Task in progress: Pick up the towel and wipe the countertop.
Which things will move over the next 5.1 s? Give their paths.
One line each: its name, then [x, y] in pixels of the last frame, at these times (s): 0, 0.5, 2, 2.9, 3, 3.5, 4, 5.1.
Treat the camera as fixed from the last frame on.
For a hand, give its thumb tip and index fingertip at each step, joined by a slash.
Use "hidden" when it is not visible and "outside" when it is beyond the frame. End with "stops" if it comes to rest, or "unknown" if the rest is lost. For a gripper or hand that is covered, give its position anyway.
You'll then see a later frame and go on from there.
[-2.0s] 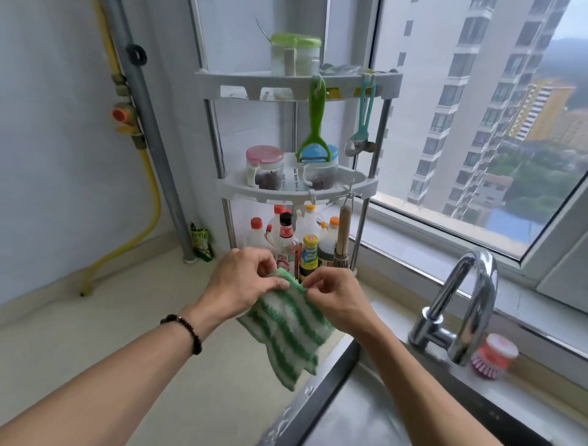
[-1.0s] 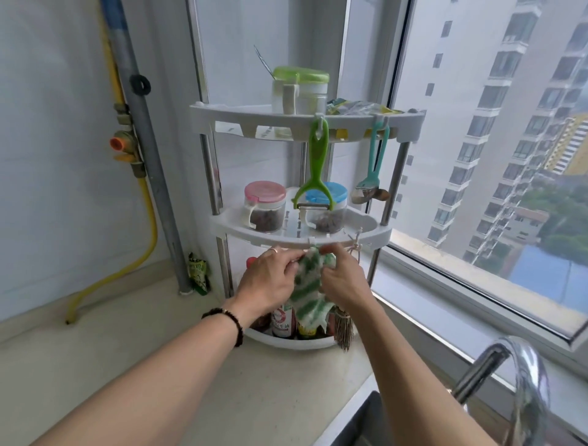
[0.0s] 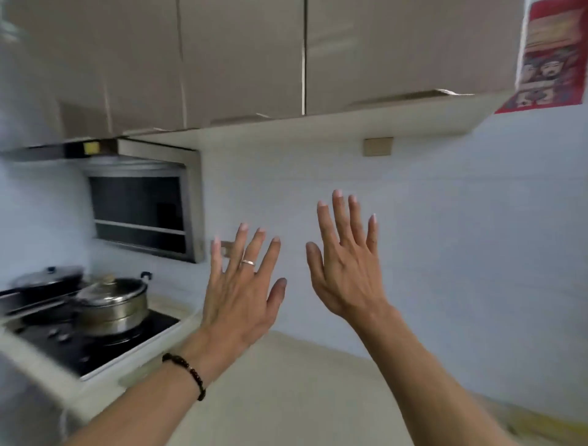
white towel with purple floral pattern: hidden hidden hidden hidden hidden outside outside [203, 297]
left hand: [283, 278]/[273, 245] outside unknown
right hand: [315, 242]/[327, 202] outside unknown

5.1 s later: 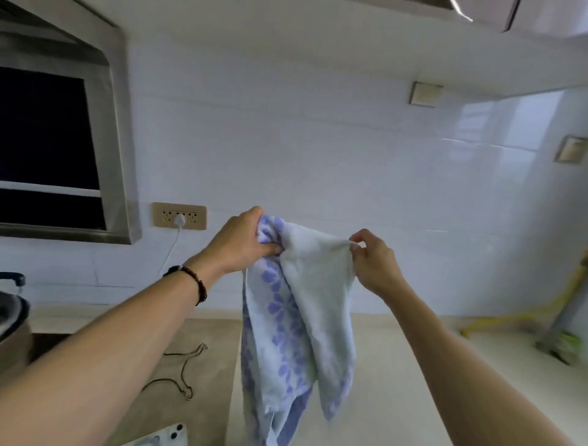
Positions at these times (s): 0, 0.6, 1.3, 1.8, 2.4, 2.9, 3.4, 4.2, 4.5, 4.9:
white towel with purple floral pattern: [296, 322] [339, 322] [344, 333] outside [292, 397] [281, 359] outside [334, 355] [341, 366] outside
left hand: [284, 250]/[262, 233] [292, 253]/[287, 242] [291, 311]/[281, 304] [273, 443]/[256, 414] [288, 395]/[279, 371] [280, 356]/[273, 337] outside [333, 347]/[328, 332] [339, 360]/[337, 343] outside/[400, 440]
right hand: [355, 244]/[347, 245] [360, 274]/[378, 281] [388, 311]/[400, 314] [376, 425]/[376, 405] [298, 396]/[304, 365] [283, 356]/[292, 338] outside [336, 349]/[342, 330] [344, 361]/[352, 343] outside/[422, 440]

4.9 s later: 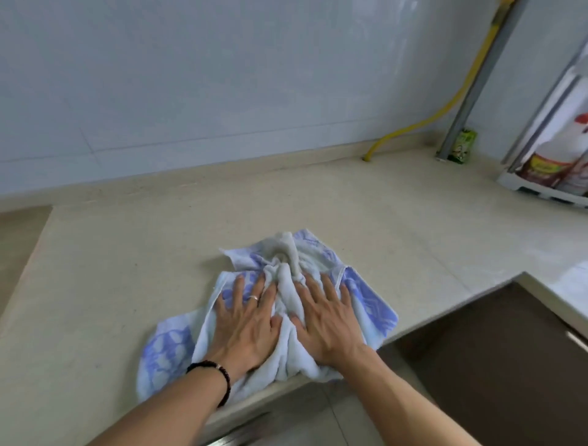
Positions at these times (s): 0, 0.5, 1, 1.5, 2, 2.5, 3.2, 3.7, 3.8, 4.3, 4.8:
white towel with purple floral pattern: [280, 313] [277, 239] [272, 200] [357, 292] [323, 216] [325, 199] [410, 251] [364, 181] [366, 180] [452, 243] [447, 225]
left hand: [278, 311]/[272, 278] [276, 232]/[270, 210] [272, 193]/[265, 178] [363, 284]/[343, 256] [322, 207]/[314, 188] [327, 195]/[318, 179] [412, 240]/[396, 217] [364, 173]/[356, 162] [366, 173]/[358, 163] [457, 239]/[440, 216] [447, 214]/[436, 195]
right hand: [280, 309]/[292, 269] [279, 231]/[283, 209] [277, 193]/[283, 178] [363, 288]/[363, 256] [325, 209]/[327, 193] [329, 196]/[332, 182] [413, 246]/[408, 223] [368, 174]/[368, 162] [370, 175]/[370, 165] [471, 239]/[455, 222] [457, 211]/[450, 197]

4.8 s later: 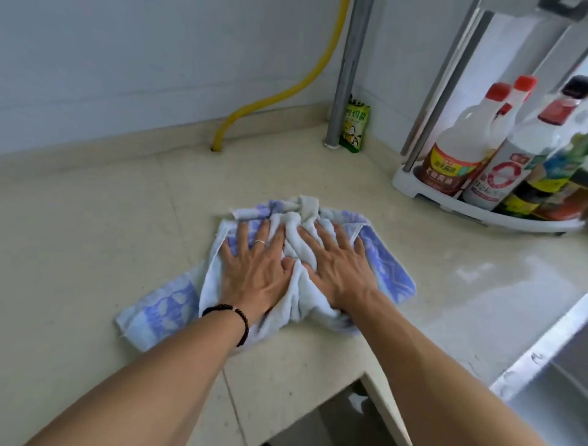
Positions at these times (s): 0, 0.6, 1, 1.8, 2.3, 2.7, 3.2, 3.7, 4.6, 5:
white towel with purple floral pattern: [287, 271] [285, 184] [337, 295] [397, 287] [493, 280] [432, 309] outside outside hidden hidden
left hand: [290, 252]/[281, 217] [290, 178]/[284, 158] [340, 292]/[332, 252] [411, 286]/[401, 244] [510, 263]/[513, 236] [441, 307]/[453, 269] outside outside/[463, 410] unknown
right hand: [292, 255]/[301, 221] [287, 182]/[294, 163] [348, 305]/[352, 259] [413, 296]/[415, 254] [516, 269]/[529, 247] [446, 317]/[472, 288] outside outside/[475, 420] unknown

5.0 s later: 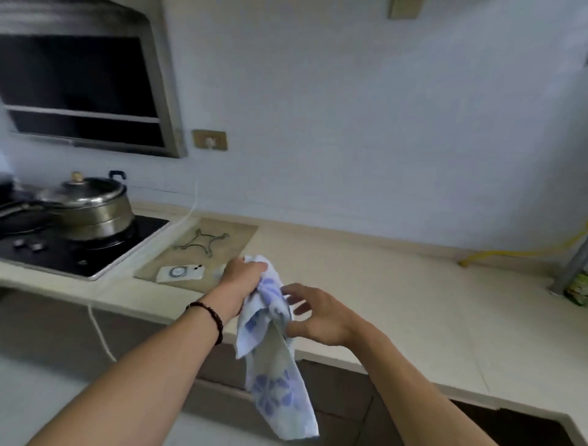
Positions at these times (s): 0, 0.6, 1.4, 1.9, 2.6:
white towel with purple floral pattern: [271, 345] outside outside hidden hidden
left hand: [264, 265]/[263, 271] outside unknown
right hand: [279, 330]/[274, 298] outside unknown

